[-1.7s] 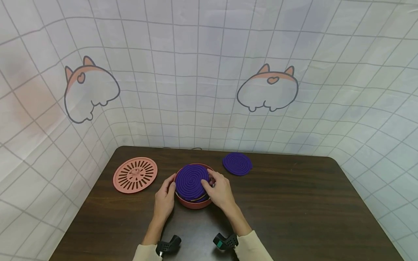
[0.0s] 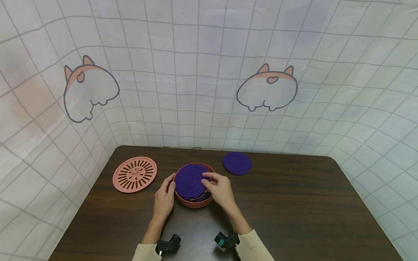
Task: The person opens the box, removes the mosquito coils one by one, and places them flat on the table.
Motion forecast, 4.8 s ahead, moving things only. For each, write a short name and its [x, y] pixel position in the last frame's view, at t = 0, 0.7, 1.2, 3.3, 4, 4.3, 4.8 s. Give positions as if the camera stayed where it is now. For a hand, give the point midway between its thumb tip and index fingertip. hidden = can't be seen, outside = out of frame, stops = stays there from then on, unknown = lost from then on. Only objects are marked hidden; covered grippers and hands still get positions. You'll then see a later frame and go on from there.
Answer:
purple spiral mosquito coil: [192, 181] [196, 178] [205, 173] [249, 163] [260, 161] [264, 161] [268, 163]
right hand: [202, 177] [207, 174] [216, 171] [257, 164] [267, 163] [270, 162] [273, 164]

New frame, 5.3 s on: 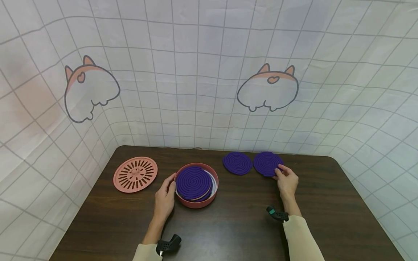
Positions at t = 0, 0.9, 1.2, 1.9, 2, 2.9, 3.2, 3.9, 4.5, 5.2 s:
right hand: [273, 165] [273, 166] [273, 166] [271, 168] [271, 168] [270, 160] [268, 158] [257, 156] [244, 158] [229, 162]

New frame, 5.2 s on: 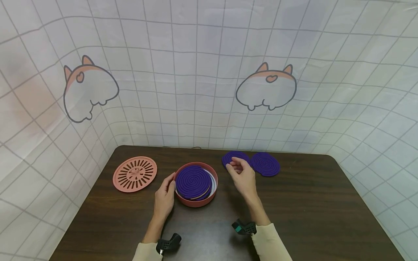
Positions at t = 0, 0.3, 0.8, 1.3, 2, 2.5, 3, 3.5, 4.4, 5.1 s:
right hand: [228, 161] [223, 163] [216, 167] [209, 172] [204, 176] [203, 176] [203, 176] [203, 174] [201, 174] [200, 178]

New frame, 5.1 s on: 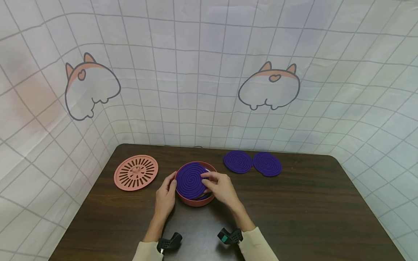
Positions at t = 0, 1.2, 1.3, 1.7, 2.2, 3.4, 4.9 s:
purple spiral mosquito coil: [193, 181] [196, 177] [196, 176] [198, 175] [202, 174] [222, 168] [253, 161]
right hand: [202, 177] [206, 173] [206, 173] [207, 172] [212, 172] [230, 168] [260, 162]

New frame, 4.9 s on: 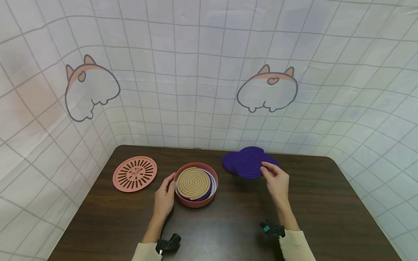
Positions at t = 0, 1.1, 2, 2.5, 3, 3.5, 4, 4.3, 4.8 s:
purple spiral mosquito coil: [251, 162] [275, 159] [290, 163] [294, 163] [297, 166] [296, 166] stops
right hand: [258, 163] [280, 162] [293, 166] [297, 167] [300, 169] stops

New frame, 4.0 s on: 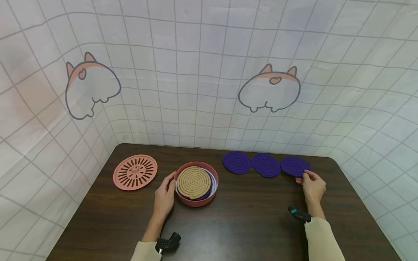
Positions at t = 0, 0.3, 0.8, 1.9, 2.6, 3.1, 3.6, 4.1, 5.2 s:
right hand: [299, 169] [299, 170] [298, 171] [300, 163] [292, 156] [282, 155] [268, 155] [254, 155] [227, 158]

